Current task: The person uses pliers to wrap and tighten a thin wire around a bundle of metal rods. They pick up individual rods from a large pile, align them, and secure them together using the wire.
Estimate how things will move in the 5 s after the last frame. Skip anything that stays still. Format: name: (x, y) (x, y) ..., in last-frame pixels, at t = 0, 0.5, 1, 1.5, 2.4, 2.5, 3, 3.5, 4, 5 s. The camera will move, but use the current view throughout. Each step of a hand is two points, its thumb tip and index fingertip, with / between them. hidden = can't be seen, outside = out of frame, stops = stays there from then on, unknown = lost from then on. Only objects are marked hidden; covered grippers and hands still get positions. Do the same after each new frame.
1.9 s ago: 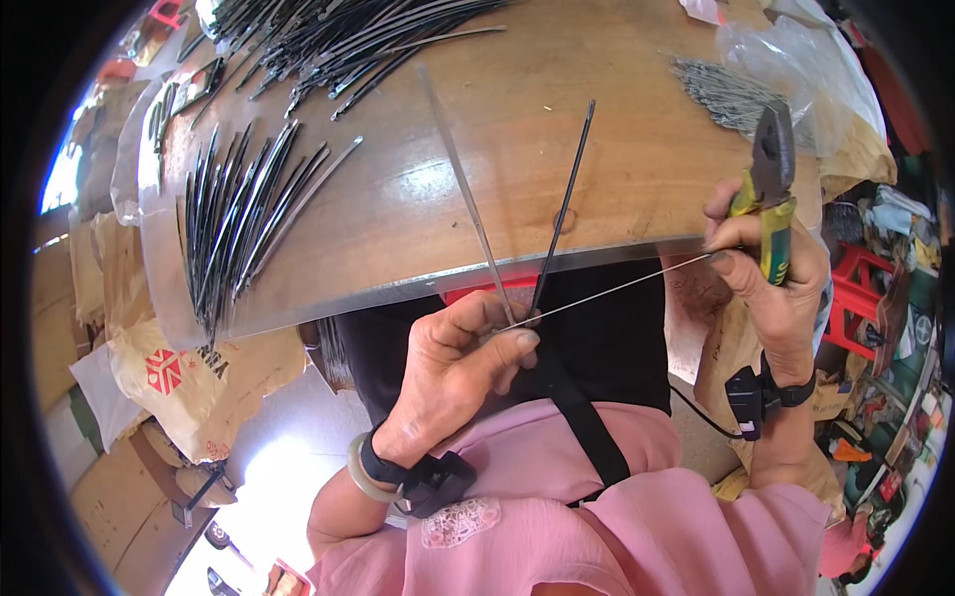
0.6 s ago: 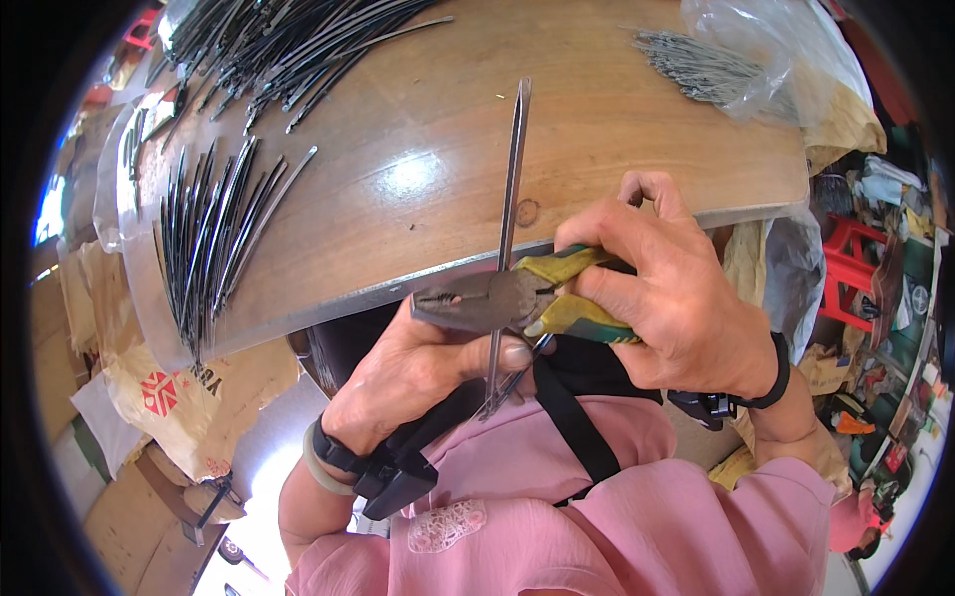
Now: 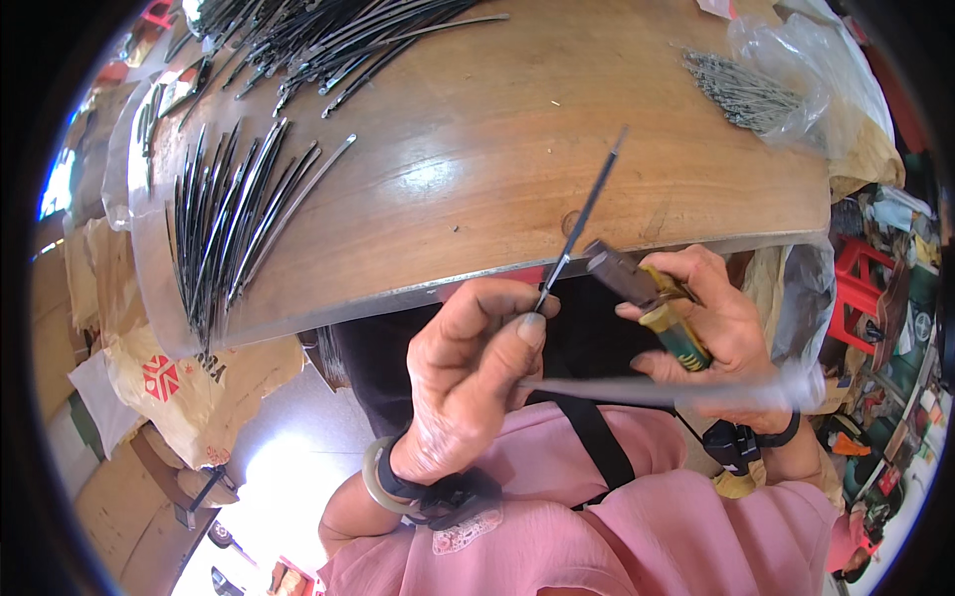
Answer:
yellow and green pliers: (649, 298) (531, 316) (704, 69) hidden (851, 209) (853, 206) (712, 258) (666, 264) (603, 281) (626, 321)
hinged metal rod pair: (545, 320) (448, 312) (325, 246) (330, 217) stops
hinged metal rod pair: hidden hidden hidden (365, 84) (519, 254) (509, 260) (599, 268) (577, 286) (576, 281) (561, 335)
thin wire: (546, 291) (453, 278) hidden hidden hidden hidden hidden hidden hidden hidden
thin wire: hidden hidden hidden (868, 112) (684, 298) (681, 303) (624, 323) (605, 329) (570, 342) (546, 302)
left hand: (534, 326)/(547, 308) (447, 305)/(453, 302) (278, 279)/(260, 241) (341, 112)/(338, 95) (516, 358)/(546, 271) (515, 367)/(547, 297) (564, 359)/(563, 340) (562, 365)/(558, 357) (536, 371)/(558, 339) (520, 343)/(537, 331)
right hand: (646, 365)/(647, 311) (576, 370)/(584, 327) (748, 107)/(738, 80) (849, 120)/(860, 100) (819, 268)/(808, 239) (826, 272)/(814, 245) (668, 315)/(674, 284) (652, 314)/(655, 292) (652, 312)/(657, 284) (631, 394)/(623, 339)

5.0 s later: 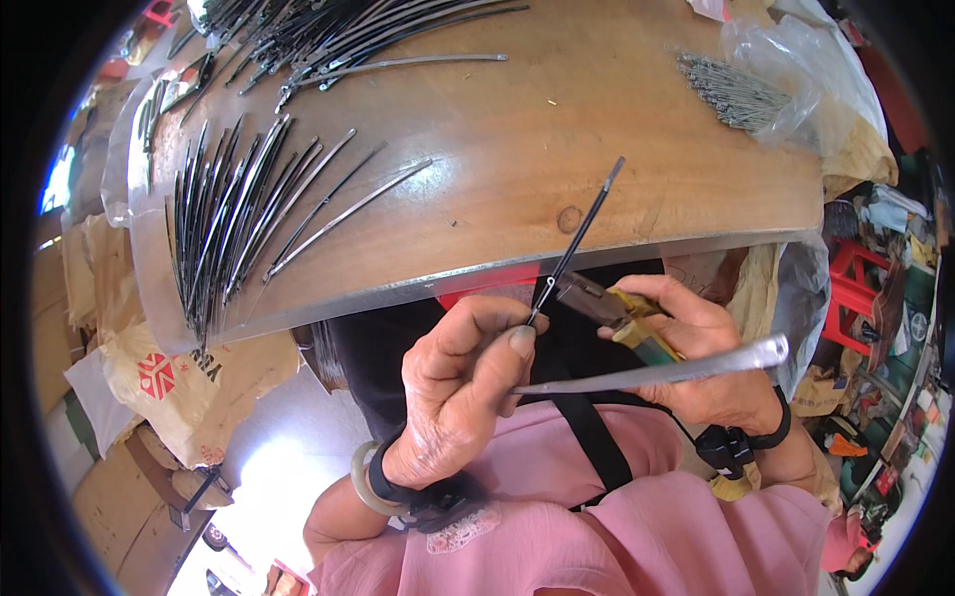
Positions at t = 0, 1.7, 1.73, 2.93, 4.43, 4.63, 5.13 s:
yellow and green pliers: (624, 316) hidden (872, 87) (850, 207) (665, 284) (641, 308) (561, 316)
hinged metal rod pair: (560, 328) (372, 222) stops
hinged metal rod pair: hidden (367, 16) (364, 15) (513, 285) (526, 305) (553, 325) (508, 304)
thin wire: hidden (754, 88) (745, 92) (664, 311) (543, 335) (542, 302) (498, 280)
left hand: (519, 335)/(535, 324) (291, 52)/(292, 38) (288, 55)/(290, 41) (555, 366)/(550, 346) (542, 337)/(554, 343) (533, 336)/(544, 330) (487, 311)/(498, 300)
right hand: (629, 389)/(621, 334) (856, 113)/(857, 92) (842, 117)/(842, 97) (791, 288)/(793, 257) (648, 328)/(666, 298) (638, 385)/(642, 327) (591, 373)/(596, 330)

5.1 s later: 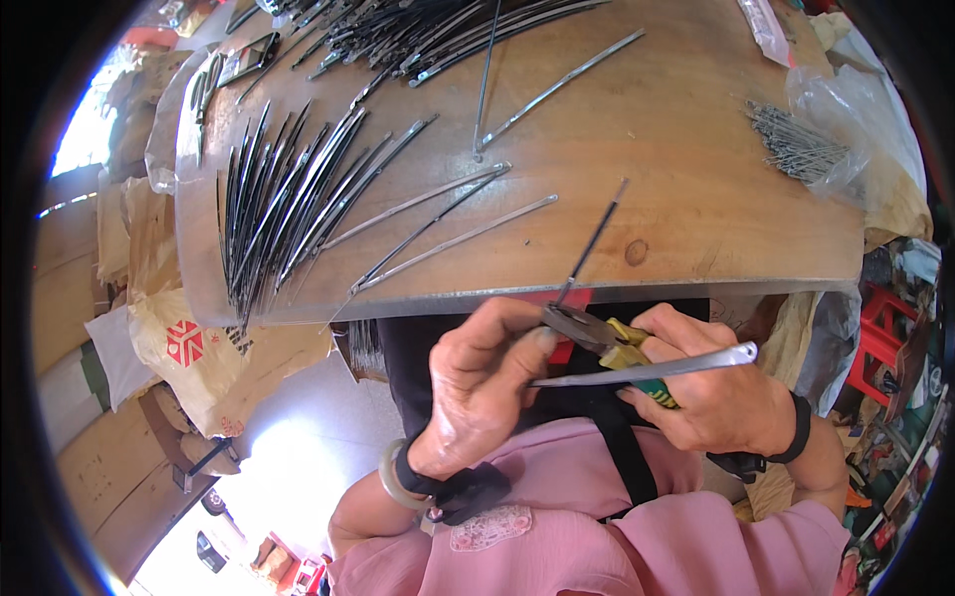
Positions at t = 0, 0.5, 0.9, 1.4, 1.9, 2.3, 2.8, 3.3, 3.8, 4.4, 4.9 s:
yellow and green pliers: (612, 343) (682, 279) (674, 270) (840, 129) (752, 32) (898, 237) (834, 270) (743, 281) (642, 310) (718, 318) (646, 362)
hinged metal rod pair: (440, 235) (440, 235) (340, 171) hidden hidden hidden hidden hidden hidden hidden hidden
hinged metal rod pair: (567, 328) (430, 224) (359, 199) hidden hidden hidden hidden hidden hidden hidden hidden
hinged metal rod pair: hidden hidden hidden (446, 55) (474, 84) (528, 189) (555, 243) (603, 321) (585, 344) (594, 319) (630, 314)
thin wire: hidden hidden hidden hidden hidden (790, 220) (726, 284) (650, 346) (605, 380) (596, 354) (597, 308)
left hand: (546, 332)/(557, 323) (409, 267)/(379, 224) (347, 218)/(334, 188) (388, 106)/(392, 88) (413, 172)/(415, 172) (512, 322)/(514, 252) (574, 364)/(580, 325) (589, 393)/(577, 396) (562, 386)/(587, 365) (594, 348)/(607, 355) (573, 337)/(578, 336)
right hand: (633, 399)/(643, 359) (658, 344)/(672, 321) (654, 338)/(664, 308) (825, 166)/(825, 150) (789, 92)/(789, 72) (857, 242)/(859, 224) (847, 311)/(834, 293) (715, 329)/(724, 304) (687, 350)/(692, 324) (685, 352)/(708, 331) (646, 413)/(653, 375)

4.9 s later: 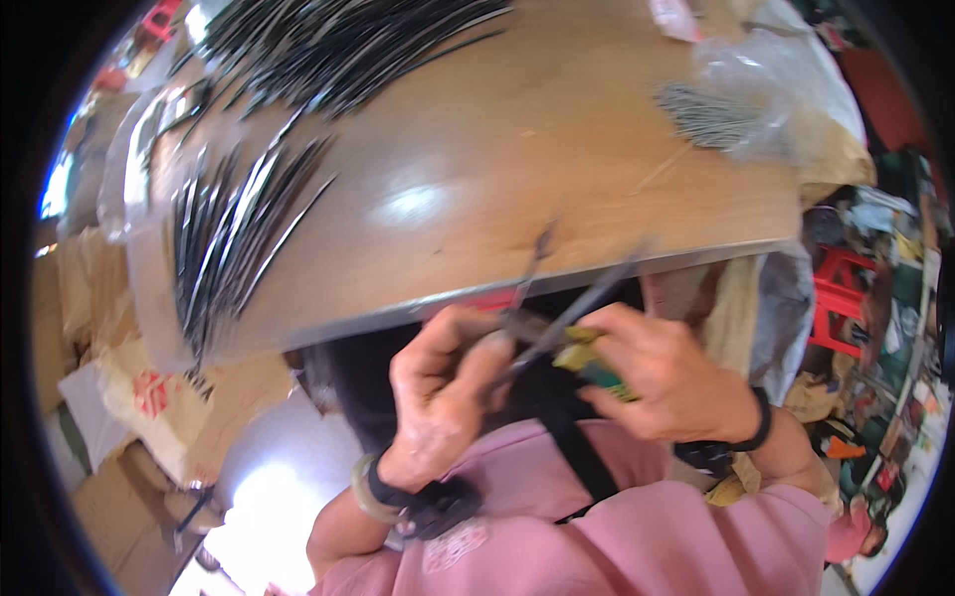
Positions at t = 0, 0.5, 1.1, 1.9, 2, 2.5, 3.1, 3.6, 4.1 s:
yellow and green pliers: (576, 352) (557, 282) (605, 111) (703, 153) (702, 155) (706, 171) (773, 220) (578, 269) (563, 339)
hinged metal rod pair: (545, 305) (363, 312) (334, 231) stops
hinged metal rod pair: hidden hidden hidden (301, 117) (307, 115) (353, 185) (520, 279) (519, 302) (520, 304)
thin wire: (664, 165) (664, 165) (656, 200) (642, 252) (663, 262) (647, 315) (619, 306) (546, 339) (520, 401)
left hand: (492, 336)/(498, 335) (358, 317)/(365, 329) (505, 273)/(490, 188) (287, 140)/(283, 121) (279, 140)/(277, 130) (287, 294)/(304, 264) (532, 360)/(537, 337) (510, 376)/(529, 350) (553, 343)/(567, 351)
right hand: (586, 402)/(585, 363) (592, 324)/(597, 277) (614, 189)/(630, 145) (708, 193)/(691, 186) (716, 196)/(698, 193) (728, 230)/(710, 225) (707, 278)/(716, 249) (622, 306)/(618, 276) (621, 333)/(616, 309)

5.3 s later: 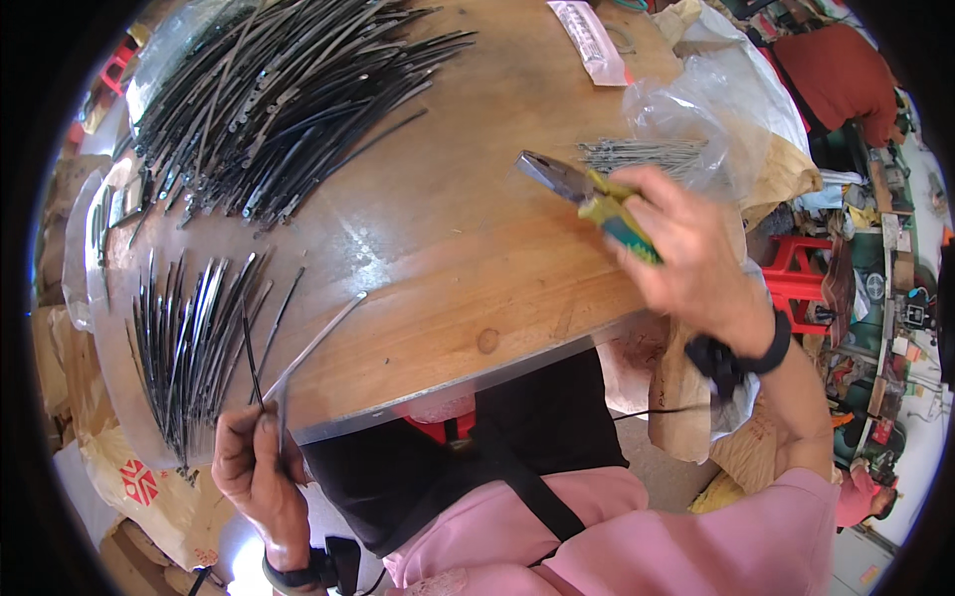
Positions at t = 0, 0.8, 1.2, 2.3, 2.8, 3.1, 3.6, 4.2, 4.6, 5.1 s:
yellow and green pliers: (597, 200) (613, 177) (630, 148) (795, 196) (709, 296) (710, 292) (631, 339) (491, 394) (476, 430) (536, 420)
hinged metal rod pair: (269, 395) (302, 353) stops
hinged metal rod pair: hidden (300, 165) (299, 153) (367, 342) (332, 426) (438, 380) (459, 403) (448, 438) (444, 421) (480, 436)
thin wire: hidden hidden hidden (727, 228) (612, 354) (557, 403) (523, 421) (459, 473) (457, 491) (463, 416)
left hand: (272, 421)/(271, 413) (276, 221)/(271, 213) (249, 245)/(254, 239) (350, 448)/(362, 415) (398, 507)/(399, 434) (468, 449)/(467, 438) (468, 468)/(464, 468) (447, 478)/(462, 440) (480, 445)/(490, 442) (450, 448)/(459, 440)
right hand: (624, 261)/(616, 234) (676, 216)/(673, 196) (677, 186)/(689, 162) (729, 241)/(725, 208) (735, 318)/(717, 300) (664, 361)/(660, 339) (586, 388)/(590, 368) (560, 409)/(540, 392) (540, 419)/(525, 407) (556, 469)/(546, 433)

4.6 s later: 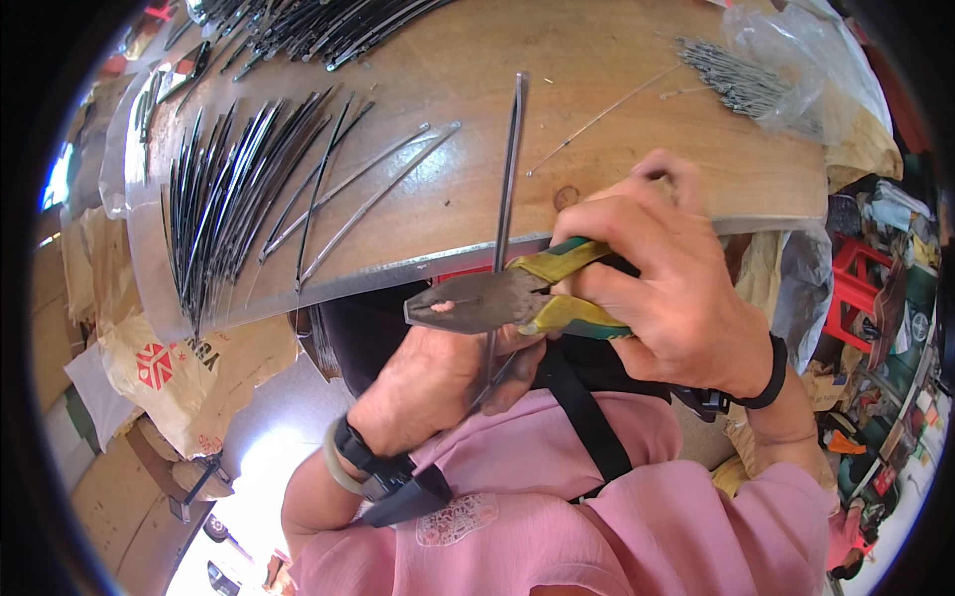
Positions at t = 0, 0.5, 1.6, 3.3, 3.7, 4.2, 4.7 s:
yellow and green pliers: (537, 298) (604, 306) (507, 146) (735, 180) (804, 142) (636, 210) (564, 236)
hinged metal rod pair: (500, 283) (544, 300) (315, 184) hidden hidden hidden hidden
hinged metal rod pair: hidden hidden hidden (396, 31) (471, 194) (503, 255) (510, 272)
thin wire: (500, 372) (527, 272) hidden hidden hidden hidden hidden
thin wire: (597, 119) (597, 119) hidden (601, 249) (637, 235) (567, 276) (550, 297)
left hand: (539, 317)/(548, 321) (504, 310)/(516, 304) (300, 229)/(276, 206) (344, 82)/(343, 79) (496, 274)/(513, 235) (523, 331)/(523, 322) (521, 339)/(525, 337)
right hand: (611, 299)/(601, 276) (614, 371)/(613, 321) (588, 149)/(586, 124) (706, 248)/(696, 235) (790, 218)/(759, 200) (664, 251)/(664, 212) (636, 267)/(628, 240)

